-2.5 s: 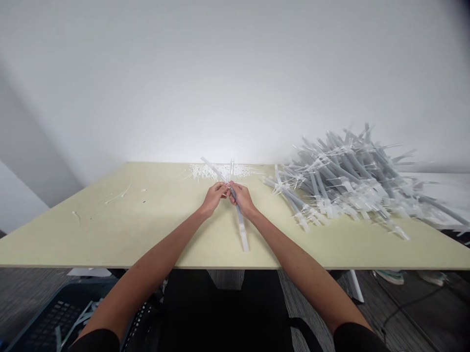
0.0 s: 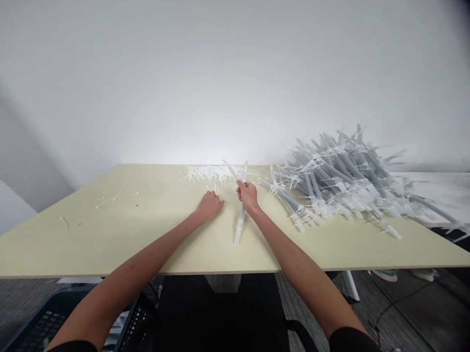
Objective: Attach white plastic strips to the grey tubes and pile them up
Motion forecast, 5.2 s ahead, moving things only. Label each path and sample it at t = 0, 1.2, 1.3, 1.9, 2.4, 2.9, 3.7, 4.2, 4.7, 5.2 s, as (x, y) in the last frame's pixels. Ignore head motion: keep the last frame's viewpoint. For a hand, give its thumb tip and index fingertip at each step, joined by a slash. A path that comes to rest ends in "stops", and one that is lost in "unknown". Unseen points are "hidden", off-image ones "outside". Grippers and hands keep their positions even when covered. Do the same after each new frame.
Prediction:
grey Y-shaped tube with white connector: (243, 195) (236, 195) (236, 194) (234, 193) (232, 196) (229, 197) stops
right hand: (238, 181)/(239, 187) (233, 183)/(234, 183) (234, 182)/(235, 182) (232, 182)/(232, 182) (228, 185)/(228, 182) (224, 189)/(223, 187) (233, 179)/(225, 185) (225, 188)/(226, 190) stops

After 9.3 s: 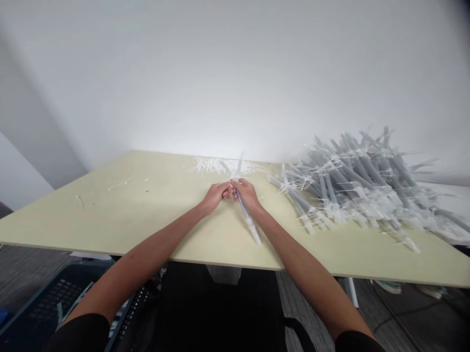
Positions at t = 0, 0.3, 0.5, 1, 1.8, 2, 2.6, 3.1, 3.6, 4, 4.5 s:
left hand: (230, 183)/(231, 193) (229, 184)/(229, 196) (231, 182)/(232, 195) (234, 183)/(239, 189) (231, 183)/(232, 197) (233, 187)/(229, 200) (233, 184)/(237, 194) (234, 184)/(240, 191) (234, 184)/(241, 191) (230, 183)/(233, 195) (232, 187)/(231, 200)

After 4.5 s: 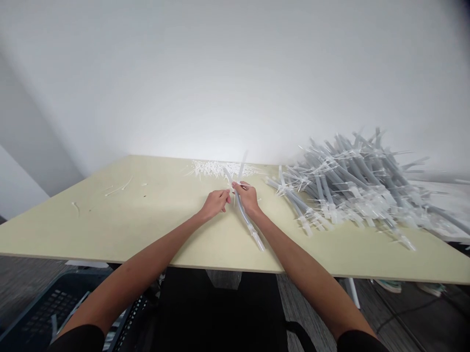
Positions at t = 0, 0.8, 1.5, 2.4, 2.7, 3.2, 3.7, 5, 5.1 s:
grey Y-shaped tube with white connector: (239, 198) (239, 192) (249, 185) (244, 168) (250, 168) (253, 167) (248, 166) stops
white plastic zip tie: hidden hidden hidden (228, 197) (225, 193) (229, 189) (229, 187) (233, 191) (233, 191)
left hand: (229, 190)/(229, 203) (228, 188)/(230, 197) (229, 200)/(235, 194) (225, 200)/(226, 201) (219, 194)/(219, 195) (224, 187)/(223, 191) (225, 186)/(225, 190) (233, 193)/(231, 195) (233, 193)/(231, 196)
right hand: (235, 183)/(234, 188) (235, 181)/(234, 184) (246, 175)/(243, 169) (240, 173)/(237, 167) (236, 181)/(233, 183) (235, 184)/(235, 184) (235, 184)/(232, 183) (236, 186)/(238, 194) (235, 186)/(235, 191)

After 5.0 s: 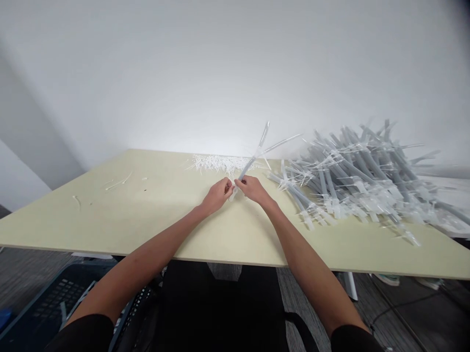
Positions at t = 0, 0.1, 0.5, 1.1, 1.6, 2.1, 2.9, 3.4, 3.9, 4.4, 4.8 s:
grey Y-shaped tube with white connector: (251, 161) (249, 161) (248, 163) (249, 163) (251, 162) (242, 169) stops
right hand: (237, 180)/(239, 188) (236, 180)/(236, 186) (233, 186)/(232, 182) (233, 186)/(234, 184) (233, 186)/(234, 185) (233, 183)/(231, 190) stops

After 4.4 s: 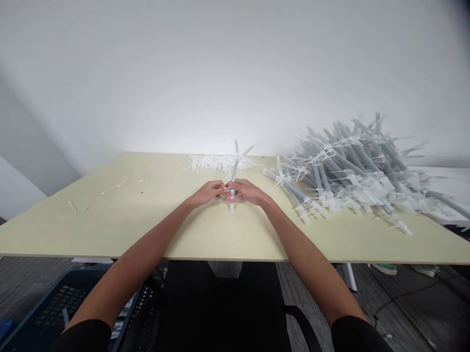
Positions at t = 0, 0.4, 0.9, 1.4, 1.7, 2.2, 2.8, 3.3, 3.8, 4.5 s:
right hand: (229, 183)/(227, 188) (228, 183)/(228, 188) (229, 183)/(227, 188) (227, 191)/(227, 189) (228, 192)/(229, 190) (229, 192)/(230, 190) (230, 185)/(227, 187) (228, 185)/(228, 188) (229, 182)/(227, 185) (233, 174)/(230, 176)

